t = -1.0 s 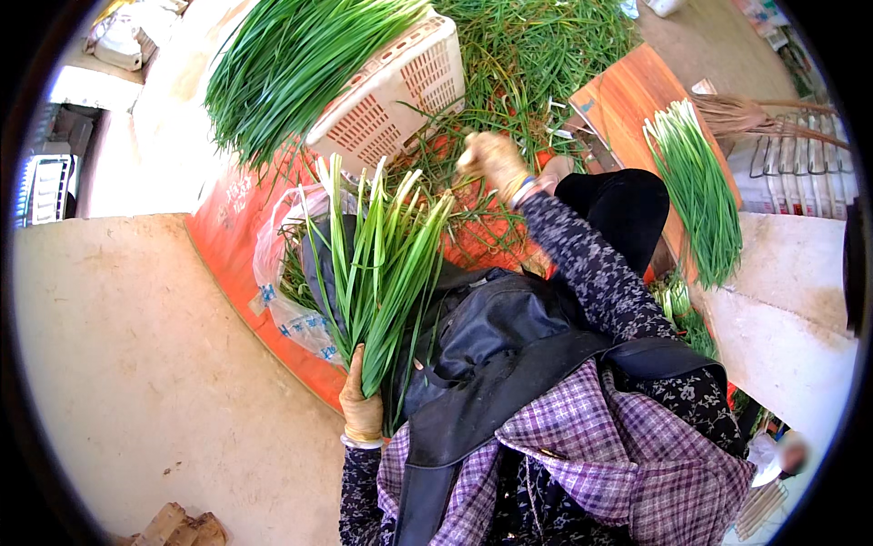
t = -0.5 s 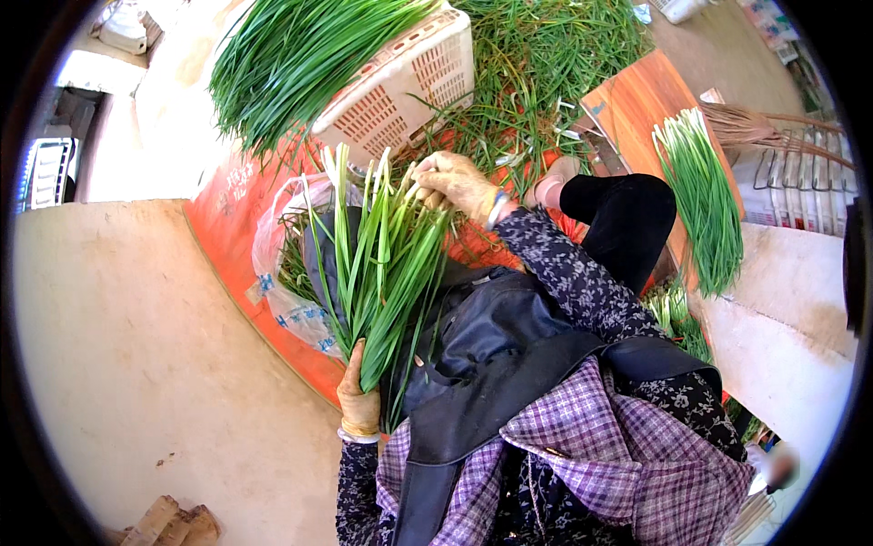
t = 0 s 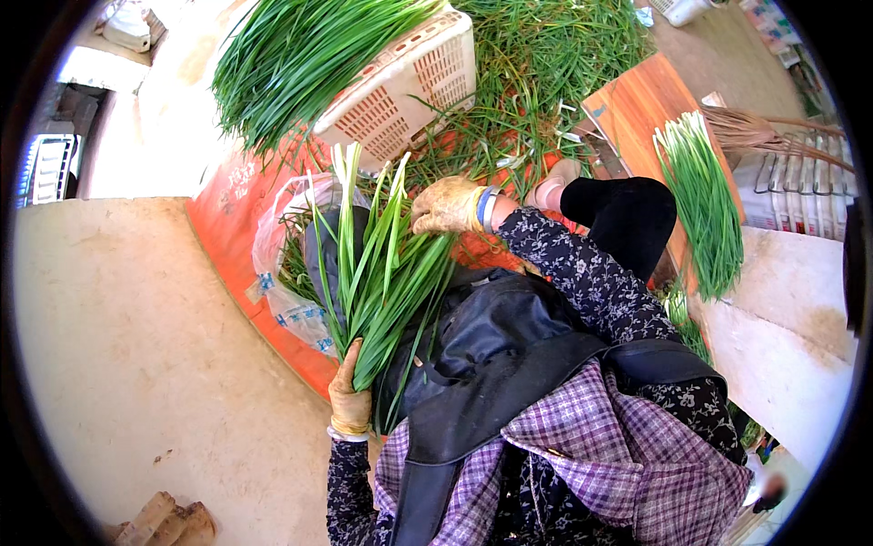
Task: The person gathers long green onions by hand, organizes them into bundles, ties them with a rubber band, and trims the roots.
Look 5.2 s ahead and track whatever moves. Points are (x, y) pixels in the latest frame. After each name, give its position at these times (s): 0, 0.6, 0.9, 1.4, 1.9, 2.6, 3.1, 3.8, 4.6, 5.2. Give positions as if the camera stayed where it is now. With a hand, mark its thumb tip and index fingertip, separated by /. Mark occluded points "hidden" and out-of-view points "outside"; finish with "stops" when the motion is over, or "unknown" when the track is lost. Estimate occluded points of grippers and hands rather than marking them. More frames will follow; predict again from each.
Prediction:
left hand: (366, 374)/(359, 341) (367, 367)/(364, 335) (366, 373)/(354, 343) (369, 377)/(353, 348) (369, 381)/(353, 346) (353, 369)/(351, 346) (367, 370)/(349, 342) (367, 368)/(351, 342) (369, 371)/(354, 343) (333, 359)/(327, 333)
right hand: (418, 229)/(418, 220) (515, 127)/(512, 126) (436, 215)/(418, 207) (452, 137)/(442, 139) (409, 240)/(407, 247) (446, 248)/(439, 249) (437, 213)/(431, 211) (444, 252)/(440, 257) (488, 160)/(483, 166) (438, 242)/(431, 241)

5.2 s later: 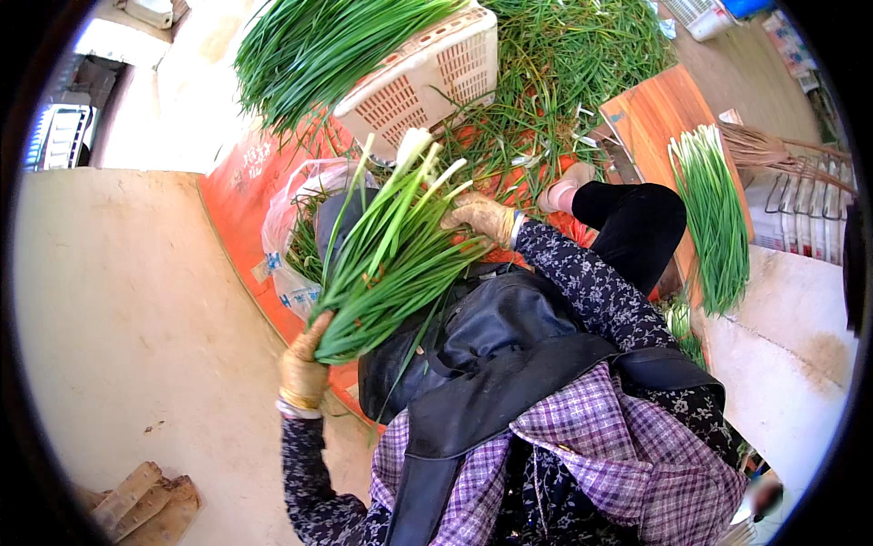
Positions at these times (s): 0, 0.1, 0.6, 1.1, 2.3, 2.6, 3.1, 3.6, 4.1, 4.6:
bunch of long green onions: (391, 257) (390, 243) (338, 95) (451, 69) (496, 270) (460, 274) (478, 279) (452, 266) (450, 276) (537, 82)
left hand: (335, 338)/(332, 311) (308, 311)/(317, 279) (249, 108)/(284, 71) (335, 141)/(339, 144) (473, 304)/(487, 282) (459, 303)/(464, 280) (474, 310)/(474, 286) (440, 298)/(447, 281) (441, 296)/(456, 293) (367, 192)/(358, 158)
right hand: (452, 230)/(445, 229) (456, 226)/(448, 221) (503, 225)/(506, 222) (423, 246)/(413, 252) (496, 156)/(476, 168) (477, 228)/(476, 209) (462, 219)/(474, 200) (544, 218)/(533, 196) (434, 198)/(416, 180) outside

